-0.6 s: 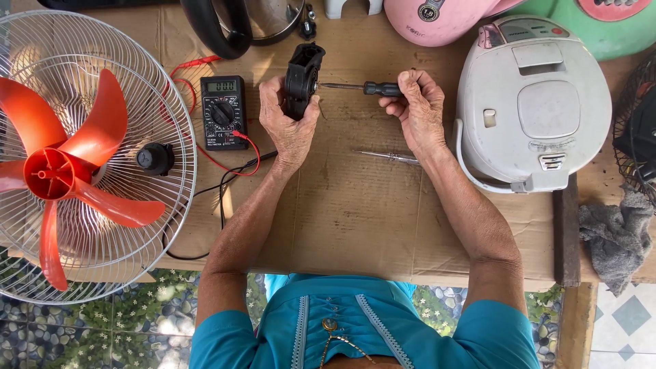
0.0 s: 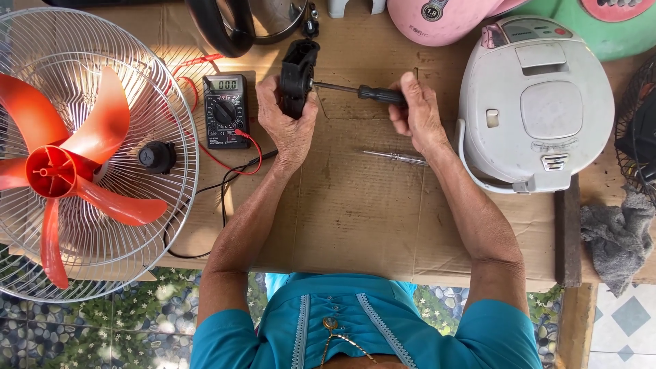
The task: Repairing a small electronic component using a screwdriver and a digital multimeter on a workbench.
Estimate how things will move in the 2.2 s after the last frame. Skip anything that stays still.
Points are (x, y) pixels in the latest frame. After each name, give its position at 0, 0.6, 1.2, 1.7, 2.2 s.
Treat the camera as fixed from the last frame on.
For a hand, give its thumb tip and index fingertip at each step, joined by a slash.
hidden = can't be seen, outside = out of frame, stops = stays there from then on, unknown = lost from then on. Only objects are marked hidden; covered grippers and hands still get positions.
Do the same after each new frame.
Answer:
black-handled screwdriver: (369, 92) (375, 92) (378, 82) stops
right hand: (406, 73)/(389, 89) (400, 78)/(407, 70) (407, 80)/(417, 67) (400, 81)/(406, 75) (399, 80)/(404, 74)

